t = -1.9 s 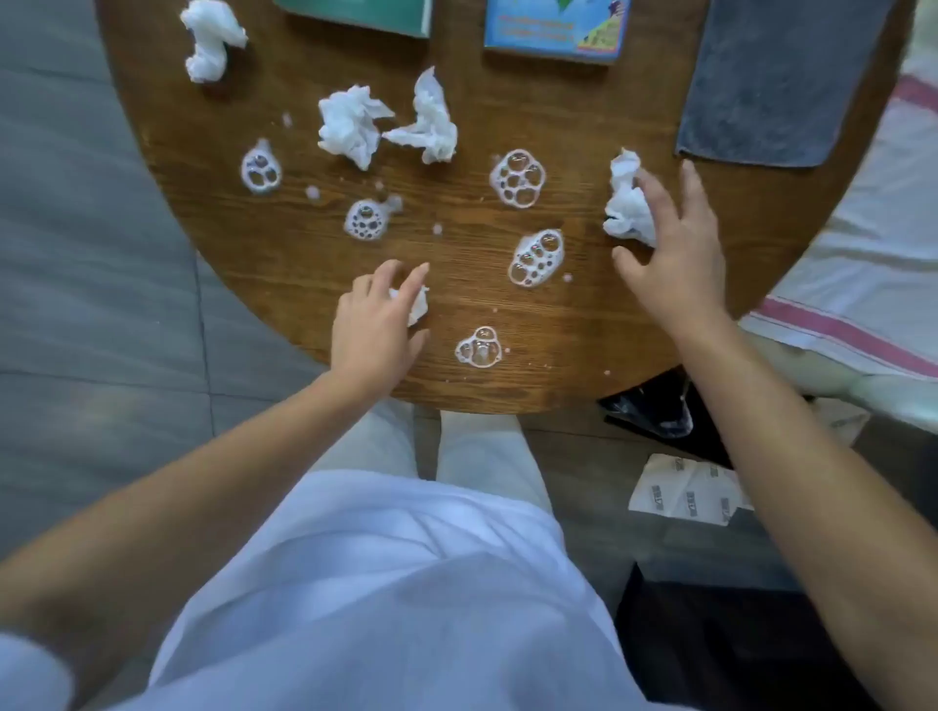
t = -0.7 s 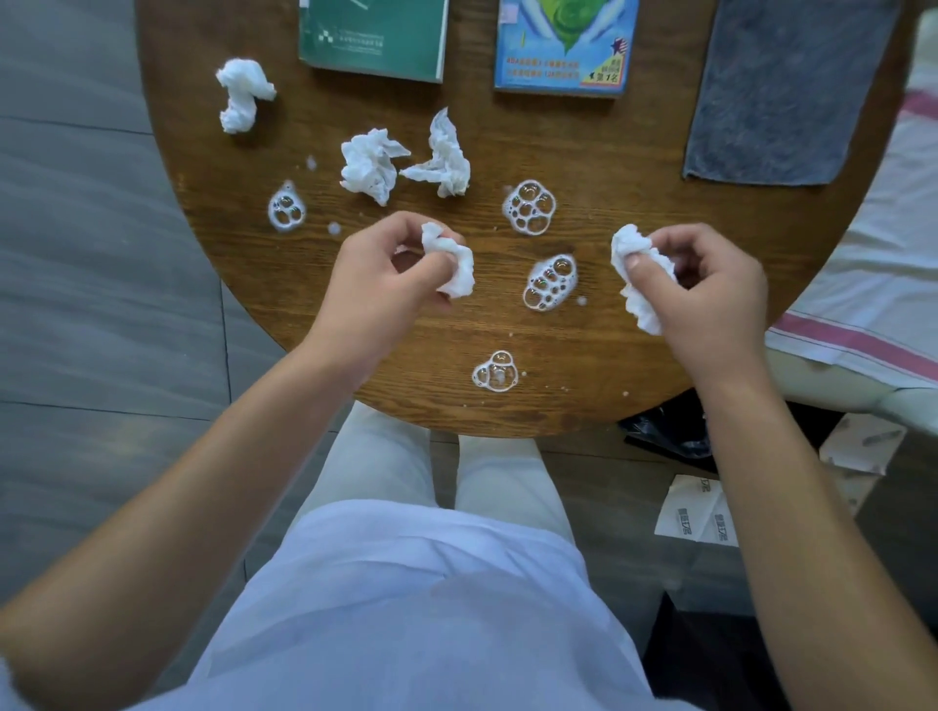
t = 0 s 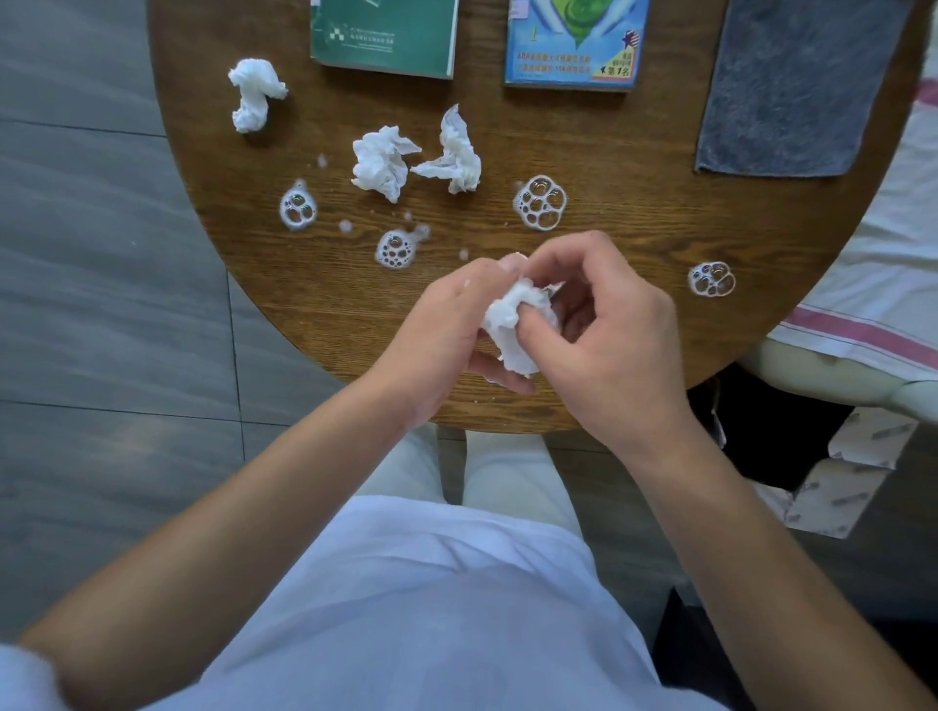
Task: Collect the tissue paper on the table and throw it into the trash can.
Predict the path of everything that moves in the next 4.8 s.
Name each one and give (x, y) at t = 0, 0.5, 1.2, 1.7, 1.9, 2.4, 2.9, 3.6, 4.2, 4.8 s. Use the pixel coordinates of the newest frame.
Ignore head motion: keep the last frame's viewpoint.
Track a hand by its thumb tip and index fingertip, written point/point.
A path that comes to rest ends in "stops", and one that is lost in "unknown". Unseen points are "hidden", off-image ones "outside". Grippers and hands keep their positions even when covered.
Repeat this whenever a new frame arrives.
crumpled white tissue: (506, 315) (451, 264) (345, 277) (314, 284) (310, 283) (320, 279) (317, 289) (299, 278) (264, 263) (256, 257)
crumpled white tissue: (454, 155) (454, 155) (454, 155) (447, 151) (453, 157) (409, 179) (318, 248) hidden hidden hidden
left hand: (517, 265)/(545, 296) (450, 242)/(465, 251) (342, 255)/(357, 227) (307, 261)/(323, 235) (302, 260)/(320, 236) (316, 257)/(330, 236) (295, 227)/(324, 229) (289, 233)/(304, 229) (252, 217)/(268, 217) (240, 212)/(258, 212)
right hand: (523, 313)/(524, 274) (447, 312)/(442, 284) (455, 189)/(459, 138) (448, 171)/(452, 122) (456, 172)/(458, 133) (413, 180)/(414, 181) (333, 273)/(313, 256) (331, 182)/(340, 152) (366, 165)/(368, 132) (369, 148)/(369, 134)

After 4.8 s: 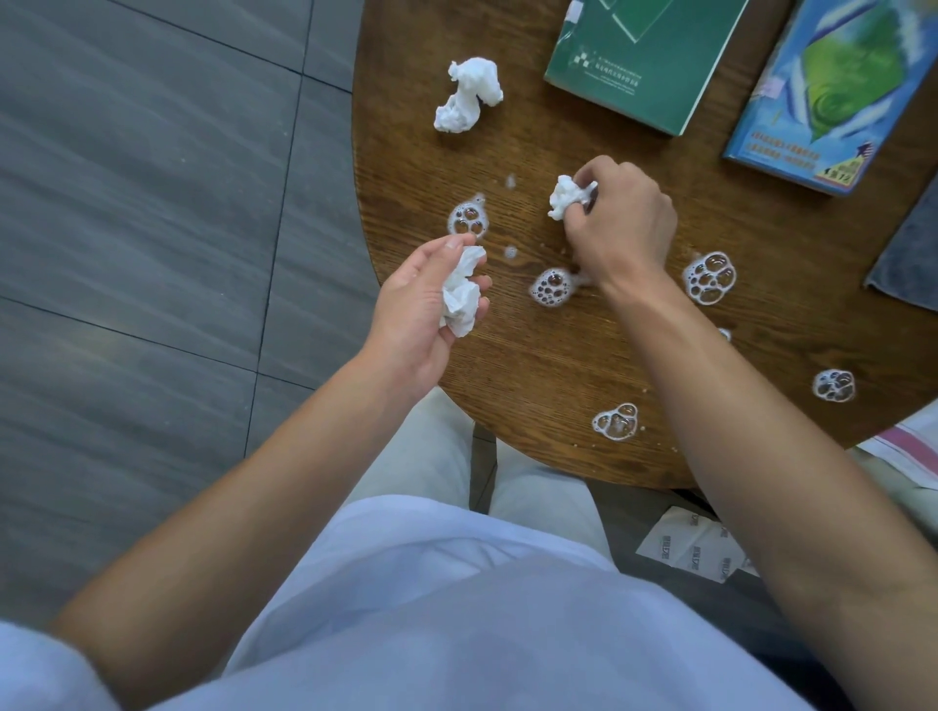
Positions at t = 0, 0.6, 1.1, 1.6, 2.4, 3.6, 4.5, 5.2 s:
crumpled white tissue: (462, 292) (467, 294) (501, 284) (522, 289) (448, 282) (469, 272) (924, 465) outside
crumpled white tissue: (569, 196) (487, 241) hidden hidden hidden hidden hidden hidden
crumpled white tissue: (467, 92) (467, 92) (467, 92) (467, 92) (467, 92) (485, 230) hidden hidden
left hand: (464, 244)/(474, 244) (451, 224)/(486, 239) (499, 217)/(527, 236) (532, 238)/(544, 243) (448, 234)/(464, 237) (470, 201)/(502, 219) outside unknown
right hand: (581, 193)/(580, 175) (503, 240)/(503, 226) (523, 267)/(511, 251) (603, 199)/(592, 188) (473, 94)/(484, 24) (509, 241)/(496, 212) outside outside

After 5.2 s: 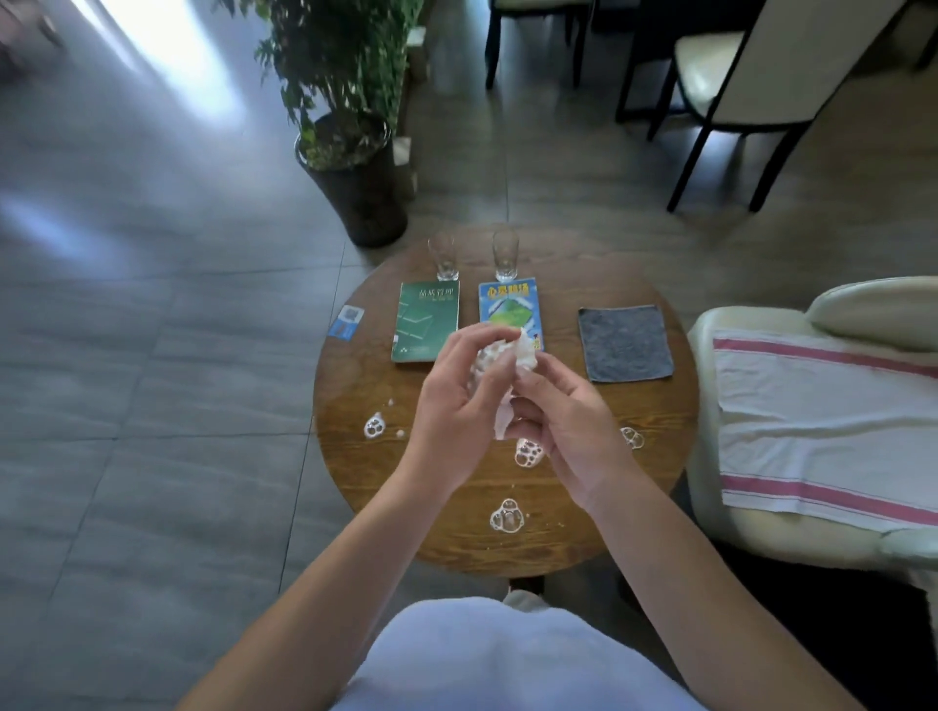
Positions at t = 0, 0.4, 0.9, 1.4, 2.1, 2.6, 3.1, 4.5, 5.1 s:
crumpled white tissue: (504, 374) (485, 482) (633, 683) outside outside outside outside (679, 592) (672, 580)
left hand: (505, 353)/(518, 333) (483, 466)/(500, 433) (660, 700)/(668, 636) outside outside outside outside (674, 591)/(674, 599) (681, 588)/(662, 573)
right hand: (513, 368)/(496, 357) (490, 477)/(499, 424) outside/(663, 666) outside outside outside outside (682, 594)/(677, 593) (709, 593)/(699, 585)

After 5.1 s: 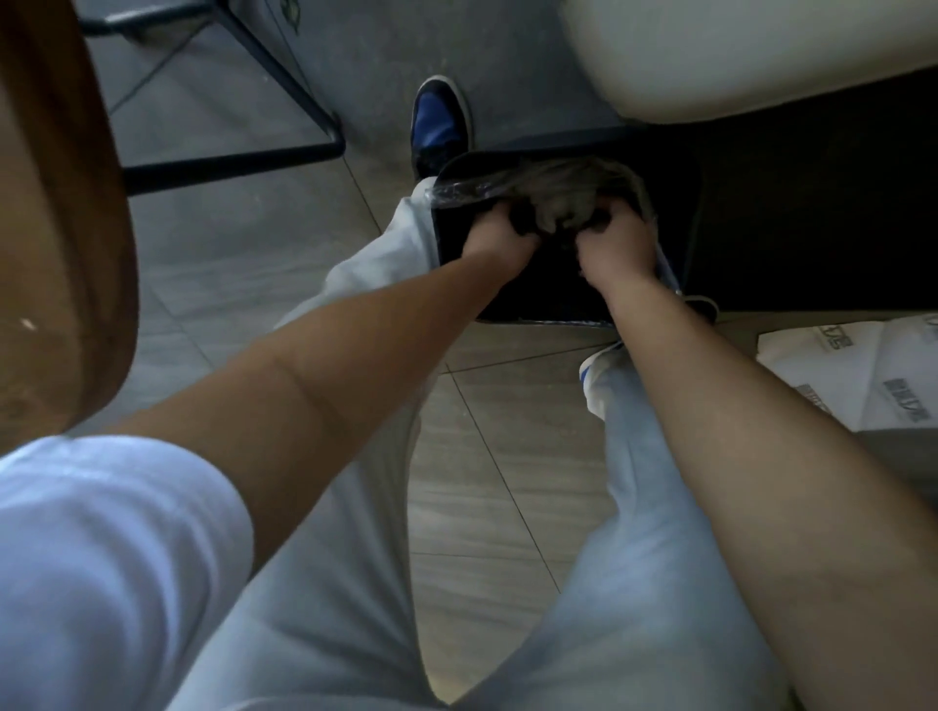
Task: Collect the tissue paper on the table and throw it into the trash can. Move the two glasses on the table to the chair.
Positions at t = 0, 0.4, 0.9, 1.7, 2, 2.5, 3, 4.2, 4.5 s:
left hand: (536, 236)/(516, 210) (542, 258)/(533, 232) (601, 371)/(579, 211) unknown
right hand: (588, 230)/(588, 209) (622, 268)/(624, 238) outside unknown

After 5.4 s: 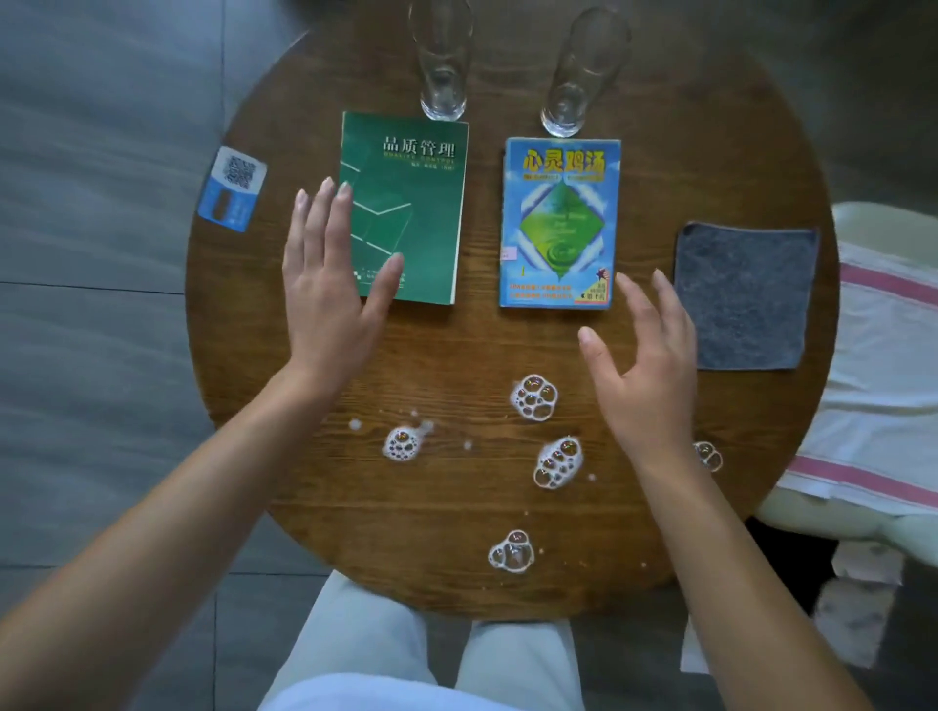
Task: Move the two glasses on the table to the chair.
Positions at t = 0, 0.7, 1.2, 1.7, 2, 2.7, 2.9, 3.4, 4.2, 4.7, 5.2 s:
clear drinking glass: (443, 59) (443, 59) (443, 43) (400, 59) (467, 156) hidden hidden hidden hidden hidden outside
clear drinking glass: (583, 70) (583, 70) (578, 56) (575, 66) (817, 115) hidden hidden hidden hidden outside outside
left hand: (392, 249)/(337, 186) (463, 62)/outside (472, 55)/outside (439, 54)/outside (526, 166)/outside unknown
right hand: (589, 325)/(620, 276) (555, 85)/(643, 1) (539, 63)/(588, 36) (557, 40)/(604, 27) (855, 61)/(871, 27) unknown

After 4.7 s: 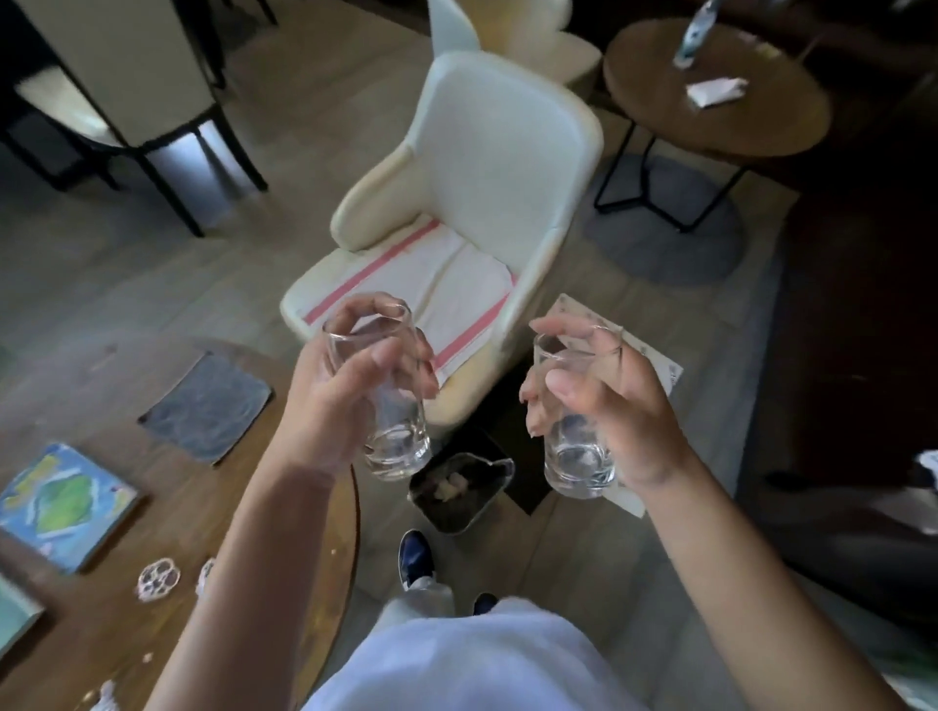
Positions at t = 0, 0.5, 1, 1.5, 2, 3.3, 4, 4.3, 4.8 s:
clear drinking glass: (381, 388) (409, 283) (507, 234) (497, 188) (428, 151) (420, 216) (425, 225) stops
clear drinking glass: (577, 410) (592, 329) (670, 248) (639, 227) (513, 193) (472, 240) (470, 250) stops
left hand: (411, 338)/(408, 313) (424, 238)/(425, 230) (543, 176)/(505, 194) (521, 144)/(508, 159) (450, 150)/(436, 139) (419, 223)/(421, 205) (421, 231)/(431, 216) stops
right hand: (549, 374)/(536, 331) (576, 289)/(574, 280) (655, 218)/(654, 210) (643, 177)/(625, 204) (495, 191)/(515, 185) (462, 244)/(478, 232) (463, 253)/(477, 245) (461, 254)/(477, 245) (453, 253)/(476, 244)

